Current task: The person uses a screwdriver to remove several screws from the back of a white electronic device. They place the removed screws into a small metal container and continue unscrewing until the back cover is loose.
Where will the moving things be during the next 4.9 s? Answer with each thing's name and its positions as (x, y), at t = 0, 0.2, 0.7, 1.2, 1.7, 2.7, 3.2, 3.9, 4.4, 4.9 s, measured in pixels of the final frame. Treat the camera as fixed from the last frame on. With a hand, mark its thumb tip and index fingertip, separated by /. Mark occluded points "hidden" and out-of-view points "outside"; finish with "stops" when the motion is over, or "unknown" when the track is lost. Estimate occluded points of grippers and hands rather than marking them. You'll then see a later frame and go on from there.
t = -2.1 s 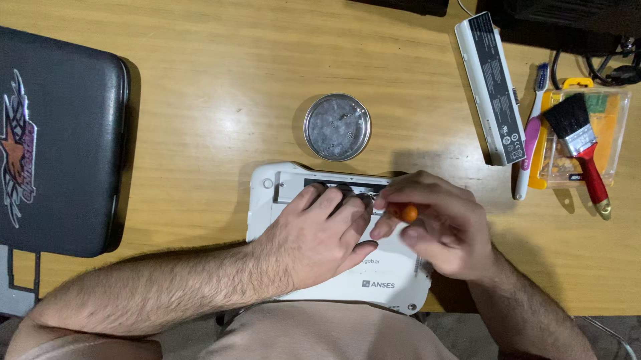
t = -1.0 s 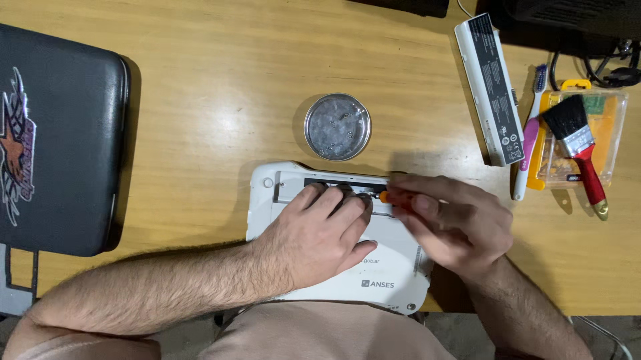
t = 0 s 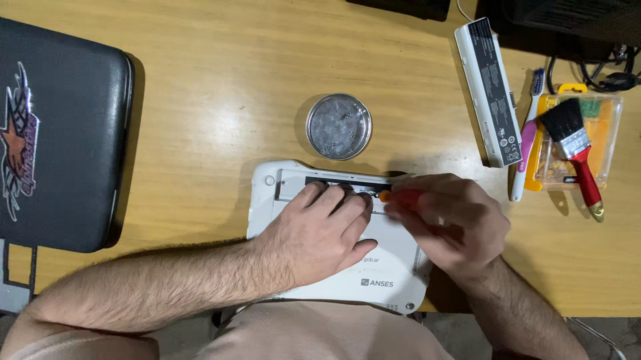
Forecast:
right hand: (385, 210)/(415, 220) (403, 214)/(423, 197) (408, 209)/(424, 207) (399, 209)/(420, 206) (397, 217)/(413, 206) (391, 202)/(417, 207) (386, 212)/(407, 198) (389, 209)/(418, 209) (388, 211)/(412, 211) (400, 213)/(415, 203)

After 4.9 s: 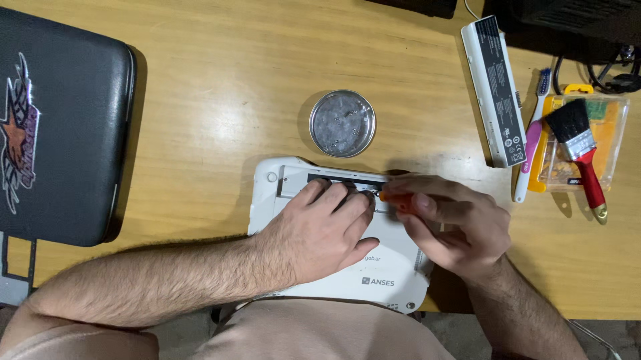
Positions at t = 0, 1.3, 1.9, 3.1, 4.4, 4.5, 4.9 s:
orange and red screwdriver: (398, 200) (404, 197) (393, 205) (502, 153) (438, 174) (440, 173) (446, 167)
left hand: (377, 243)/(364, 207) (377, 242)/(360, 211) (376, 242)/(360, 210) (341, 190)/(329, 195) (260, 169)/(281, 161) (259, 162)/(277, 161) (281, 176)/(280, 169)
right hand: (403, 212)/(419, 202) (401, 202)/(435, 205) (382, 213)/(417, 220) (514, 145)/(499, 133) (408, 175)/(416, 171) (405, 175)/(418, 172) (412, 170)/(427, 165)

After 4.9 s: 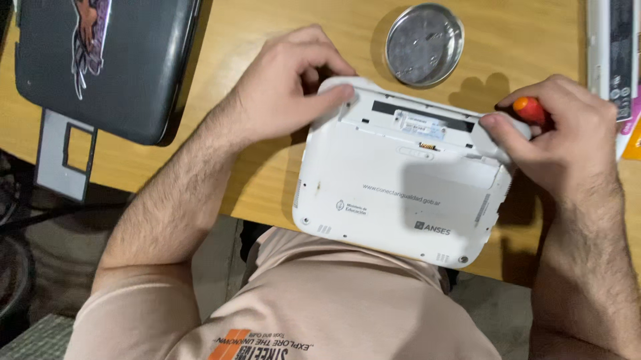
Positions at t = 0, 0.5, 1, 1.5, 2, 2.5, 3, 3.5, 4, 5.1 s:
orange and red screwdriver: (532, 112) (581, 112) (561, 115) (523, 96) (457, 68) (457, 69) (482, 50) (482, 70) (473, 80) (560, 208)
small metal screw: hidden hidden hidden hidden hidden hidden (405, 64) (403, 94) (403, 102) (472, 214)
left hand: (350, 91)/(350, 81) (395, 141)/(404, 81) (395, 120)/(402, 78) (397, 111)/(398, 74) (395, 107)/(397, 71) (393, 111)/(397, 73) (393, 107)/(394, 66) (397, 97)/(391, 91) (404, 109)/(399, 99) (409, 225)/(412, 195)
right hand: (487, 115)/(507, 109) (578, 105)/(560, 77) (558, 121)/(552, 93) (503, 99)/(512, 83) (439, 79)/(450, 52) (442, 78)/(454, 53) (471, 53)/(484, 40) (471, 75)/(484, 57) (458, 92)/(470, 69) (556, 200)/(560, 195)

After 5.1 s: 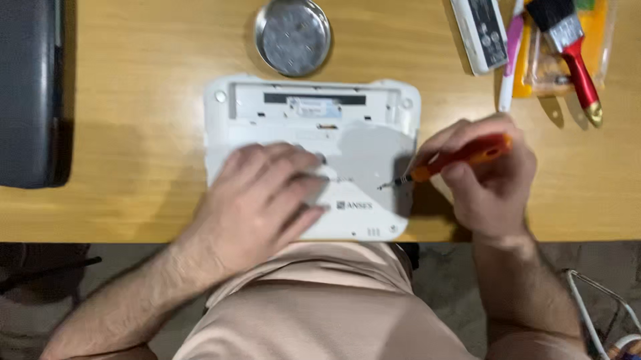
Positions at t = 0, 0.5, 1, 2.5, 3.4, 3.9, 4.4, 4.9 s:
orange and red screwdriver: (453, 161) (473, 241) (452, 238) (427, 241) (427, 237) (430, 242) (433, 245) (431, 239)
small metal screw: (381, 187) (411, 244) (399, 233) stops
left hand: (327, 212)/(321, 182) (381, 250)/(389, 248) (384, 242)/(390, 241) stops
right hand: (448, 154)/(448, 148) (482, 248)/(478, 226) (443, 243)/(457, 225) (402, 239)/(412, 239) (401, 239)/(414, 236) (403, 247)/(420, 242) (410, 248)/(423, 239) (403, 240)/(412, 228)

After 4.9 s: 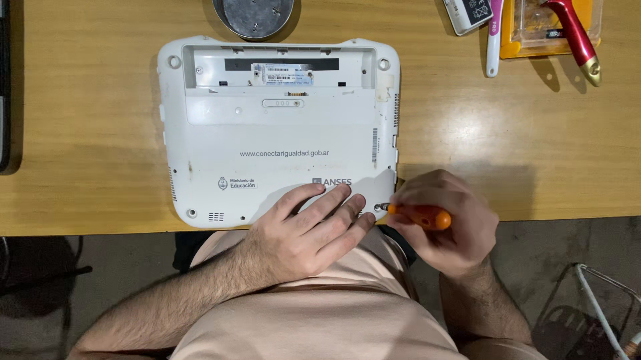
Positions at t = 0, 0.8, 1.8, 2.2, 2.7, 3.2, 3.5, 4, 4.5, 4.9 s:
orange and red screwdriver: (416, 214) (401, 216) (413, 214) (409, 214) (410, 220) (410, 215) (409, 216) (406, 216) (408, 221) (407, 216)
left hand: (358, 221)/(366, 218) (357, 221)/(368, 219) (356, 225)/(372, 216) (361, 226)/(374, 217) (356, 227)/(372, 218) (358, 227)/(372, 217) (355, 224)/(372, 217) (358, 223)/(372, 216) (356, 226)/(372, 218) (412, 230)/(397, 203)
right hand: (385, 216)/(395, 204) (390, 225)/(418, 224) (404, 226)/(441, 225) (417, 229)/(427, 226) (406, 237)/(429, 237) (407, 235)/(436, 223) (393, 232)/(418, 223) (426, 227)/(426, 225) (401, 236)/(435, 231) (402, 238)/(426, 215)

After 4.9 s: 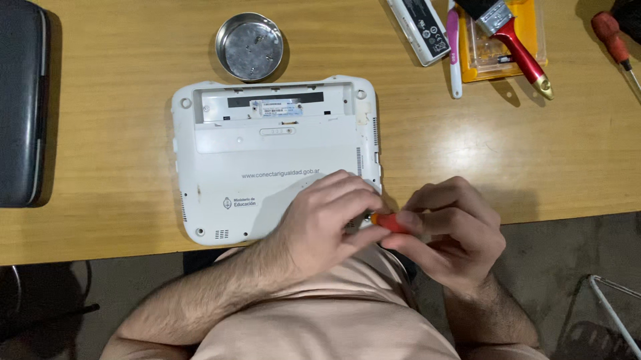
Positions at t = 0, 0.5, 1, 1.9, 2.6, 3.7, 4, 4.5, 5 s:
orange and red screwdriver: (389, 221) (389, 222) (391, 221) (383, 225) (389, 183) (323, 72) (283, 92) (292, 81) (216, 179)
small metal screw: hidden hidden hidden hidden (346, 213) (261, 125) (240, 104) (247, 107) (188, 238)
left hand: (395, 233)/(380, 211) (393, 231)/(380, 215) (381, 220)/(379, 214) (381, 229)/(379, 217) (341, 231)/(339, 186) (263, 161)/(241, 137) (259, 157)/(237, 133) (231, 147)/(209, 139) (141, 219)/(148, 208)
right hand: (385, 240)/(404, 219) (379, 238)/(402, 219) (383, 235)/(395, 217) (376, 243)/(381, 220) (408, 183)/(400, 164) (305, 89)/(312, 66) (271, 108)/(275, 86) (284, 95)/(290, 67) (208, 191)/(207, 174)

